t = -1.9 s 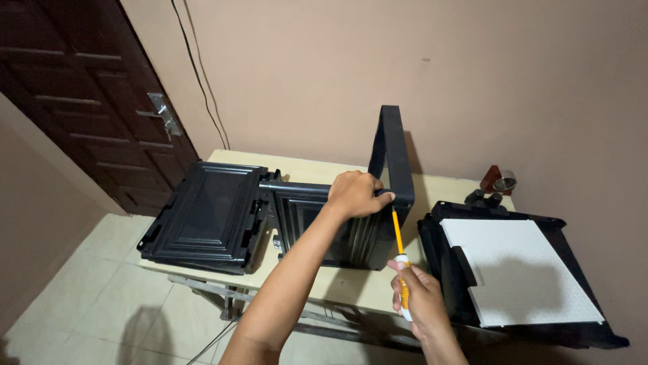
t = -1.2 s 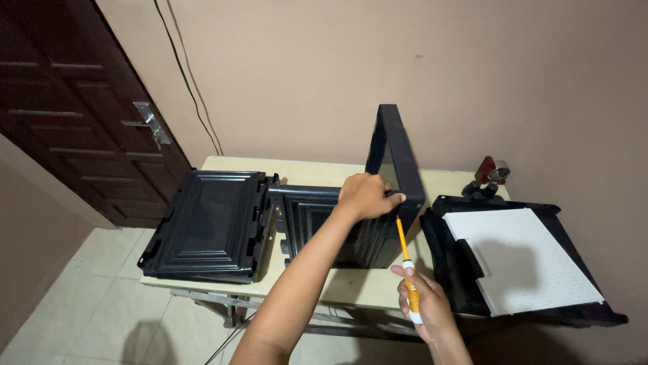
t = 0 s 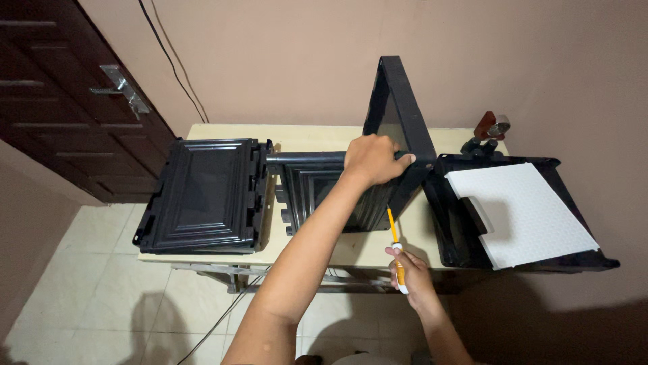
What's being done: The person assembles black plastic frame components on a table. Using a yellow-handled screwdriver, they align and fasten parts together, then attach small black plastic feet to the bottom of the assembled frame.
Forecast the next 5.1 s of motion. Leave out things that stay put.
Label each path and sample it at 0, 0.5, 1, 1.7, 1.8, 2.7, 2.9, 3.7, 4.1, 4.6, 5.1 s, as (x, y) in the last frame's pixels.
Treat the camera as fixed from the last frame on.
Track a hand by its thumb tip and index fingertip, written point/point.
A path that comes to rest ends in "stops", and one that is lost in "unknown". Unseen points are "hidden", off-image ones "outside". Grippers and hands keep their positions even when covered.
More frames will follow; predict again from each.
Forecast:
yellow-handled screwdriver: (397, 248) (394, 252) (387, 265) (386, 264) (386, 263) (395, 253) (411, 236) (414, 186) (439, 156) (429, 152) (427, 146)
black ridged plastic panel: (324, 193) (324, 192) (323, 189) (336, 191) (337, 190) (335, 181) (334, 179) (338, 179) (332, 164) (329, 185) (333, 178)
black plastic base tray: (395, 130) (396, 129) (393, 128) (397, 125) (400, 124) (402, 120) (400, 118) (400, 120) (415, 165) (411, 191) (413, 190)
left hand: (413, 160)/(397, 157) (413, 159)/(393, 159) (416, 154)/(393, 157) (445, 159)/(425, 117) (446, 161)/(425, 117) (444, 153)/(425, 107) (444, 152)/(418, 99) (304, 187)/(294, 178) (290, 158)/(278, 166) (285, 166)/(280, 179) (290, 186)/(283, 174)
right hand: (396, 251)/(386, 252) (390, 256)/(385, 261) (387, 265)/(380, 272) (386, 263)/(380, 270) (386, 262)/(379, 270) (389, 261)/(390, 267) (393, 246)/(398, 249) (397, 189)/(402, 188) (416, 170)/(421, 168) (411, 168)/(415, 166) (414, 160)/(417, 163)

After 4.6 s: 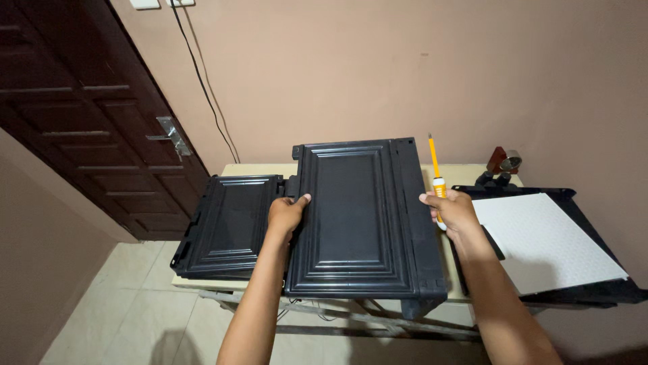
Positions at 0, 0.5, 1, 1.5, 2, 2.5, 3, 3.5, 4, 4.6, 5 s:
yellow-handled screwdriver: (438, 182) (436, 177) (482, 259) (494, 262) (470, 249) (433, 251) (449, 228) (437, 237) (436, 233) (438, 229) (442, 169)
black ridged plastic panel: (347, 213) (350, 207) (354, 203) (355, 195) (354, 197) (354, 195) (350, 196) (357, 197) stops
black plastic base tray: (423, 218) (426, 217) (427, 225) (425, 218) (427, 219) (422, 216) (421, 217) (427, 252) (428, 253) (428, 219) (431, 220)
left hand: (308, 195)/(303, 207) (312, 212)/(306, 203) (313, 213)/(308, 196) (315, 205)/(307, 190) (315, 205)/(308, 189) (315, 203)/(310, 184) (312, 207)/(307, 192) (319, 206)/(315, 190) (317, 206)/(308, 191) stops
right hand: (423, 196)/(426, 195) (425, 190)/(428, 193) (497, 268)/(490, 256) (511, 268)/(506, 258) (483, 249)/(481, 251) (473, 255)/(475, 255) (474, 227)/(468, 227) (462, 224)/(461, 223) (463, 223)/(458, 222) (462, 215)/(447, 219) (457, 169)/(450, 164)

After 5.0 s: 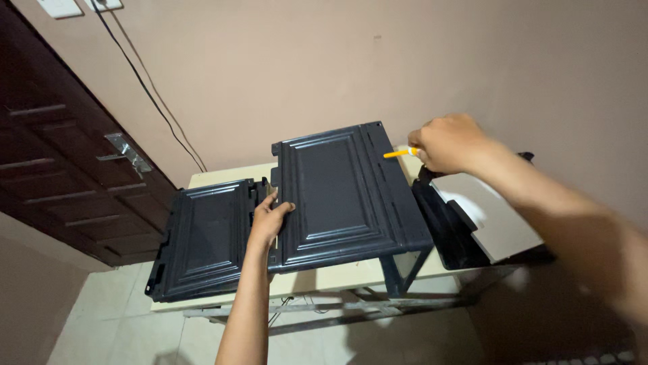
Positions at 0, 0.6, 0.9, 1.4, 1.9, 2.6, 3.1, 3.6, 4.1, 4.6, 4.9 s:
yellow-handled screwdriver: (407, 152) (381, 133) (379, 130) (378, 129) (408, 166) (397, 168) (419, 162) (429, 191) (409, 196) stops
left hand: (291, 206)/(281, 192) (292, 208)/(281, 192) (292, 208)/(281, 194) (291, 207)/(280, 193) (291, 210)/(282, 195) (293, 209)/(266, 184) (286, 211)/(265, 189) (290, 215)/(267, 193) (287, 211)/(274, 202) (287, 214)/(281, 204) (286, 217)/(282, 206)
right hand: (422, 150)/(415, 146) (396, 135)/(388, 129) (397, 124)/(386, 128) (391, 133)/(387, 134) (421, 167)/(417, 159) (412, 165)/(403, 159) (433, 165)/(424, 155) (442, 204)/(438, 206) (411, 216)/(429, 211) (417, 213)/(429, 208) (419, 212)/(433, 209)

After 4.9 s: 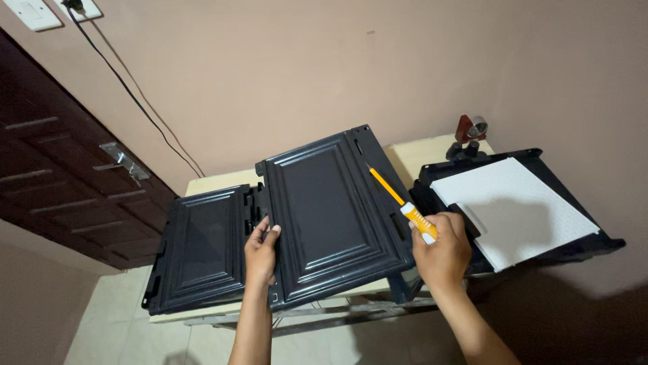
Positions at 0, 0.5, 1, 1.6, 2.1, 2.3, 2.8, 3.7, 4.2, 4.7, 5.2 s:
yellow-handled screwdriver: (405, 207) (408, 204) (408, 201) (409, 198) (412, 192) (415, 188) (416, 190) (436, 184) (436, 181) (441, 184) (411, 194)
black ridged plastic panel: (320, 211) (319, 211) (320, 213) (319, 209) (313, 210) (313, 214) (307, 221) (265, 234) (202, 240) (216, 248) (218, 241)
black plastic base tray: (397, 208) (398, 207) (398, 208) (401, 210) (406, 208) (406, 209) (402, 215) (398, 215) (397, 211) (398, 215) (381, 214)
left hand: (277, 228)/(273, 216) (276, 229)/(272, 219) (289, 233)/(270, 221) (284, 225)/(269, 214) (268, 225)/(264, 218) (269, 232)/(266, 224) (261, 237)/(261, 228) (217, 253)/(216, 246) (155, 255)/(147, 249) (174, 255)/(168, 252) (183, 255)/(168, 253)
right hand: (412, 225)/(427, 221) (413, 225)/(430, 220) (411, 221)/(427, 221) (414, 218)/(427, 216) (416, 215)/(430, 213) (417, 212)/(431, 211) (419, 214)/(433, 211) (434, 209)/(451, 212) (435, 211)/(447, 223) (436, 211)/(462, 217) (400, 229)/(434, 225)

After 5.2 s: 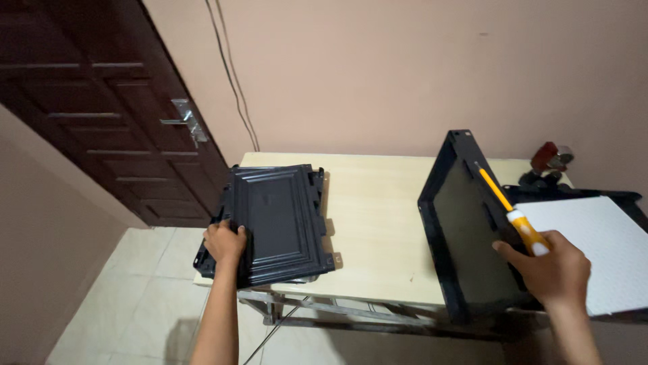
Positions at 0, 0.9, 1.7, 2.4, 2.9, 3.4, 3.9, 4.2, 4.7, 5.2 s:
yellow-handled screwdriver: (513, 214) (500, 200) (521, 220) (547, 278) (489, 275) (470, 265) (478, 270) (438, 290) (401, 296) (342, 268)
black plastic base tray: (471, 228) (455, 225) (462, 231) (427, 245) (405, 242) (397, 239) (398, 238) (403, 238) stops
left hand: (241, 227)/(228, 222) (476, 300)/(461, 260) (455, 292)/(463, 261) (365, 275)/(360, 271) (352, 264)/(346, 259) (347, 257)/(338, 252) (359, 269)/(336, 254) (388, 292)/(363, 273) (347, 285)/(323, 272) (345, 284)/(336, 270)
right hand: (496, 248)/(532, 251) (473, 233)/(492, 240) (490, 254)/(509, 255) (510, 298)/(522, 291) (471, 289)/(475, 291) (452, 280)/(460, 280) (467, 283)/(476, 290) (439, 308)/(439, 315) (404, 315)/(404, 324) (370, 333)/(369, 305)

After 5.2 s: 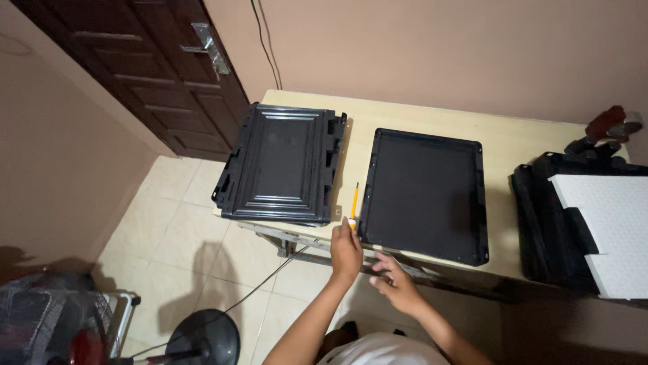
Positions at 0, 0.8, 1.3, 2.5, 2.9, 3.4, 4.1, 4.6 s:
yellow-handled screwdriver: (352, 217) (346, 199) (351, 199) stops
bunch of small black plastic feet: (593, 149) (593, 149) (593, 149) (527, 156) (484, 145) (429, 132) (430, 127) (430, 127)
small black plastic foot: hidden hidden hidden hidden hidden (528, 156) (528, 156) (483, 131)
left hand: (354, 233)/(347, 218) (348, 219)/(348, 207) (351, 212)/(348, 203) (351, 214)/(340, 209) (355, 211)/(342, 208) (356, 209)/(343, 206) (352, 209)/(340, 208) (351, 208)/(338, 207)
right hand: (373, 281)/(376, 254) (445, 282)/(445, 272) (589, 147)/(611, 131) (520, 161)/(532, 142) (480, 146)/(481, 136) (433, 139)/(430, 124) (514, 161)/(518, 149) (481, 135)/(478, 132)

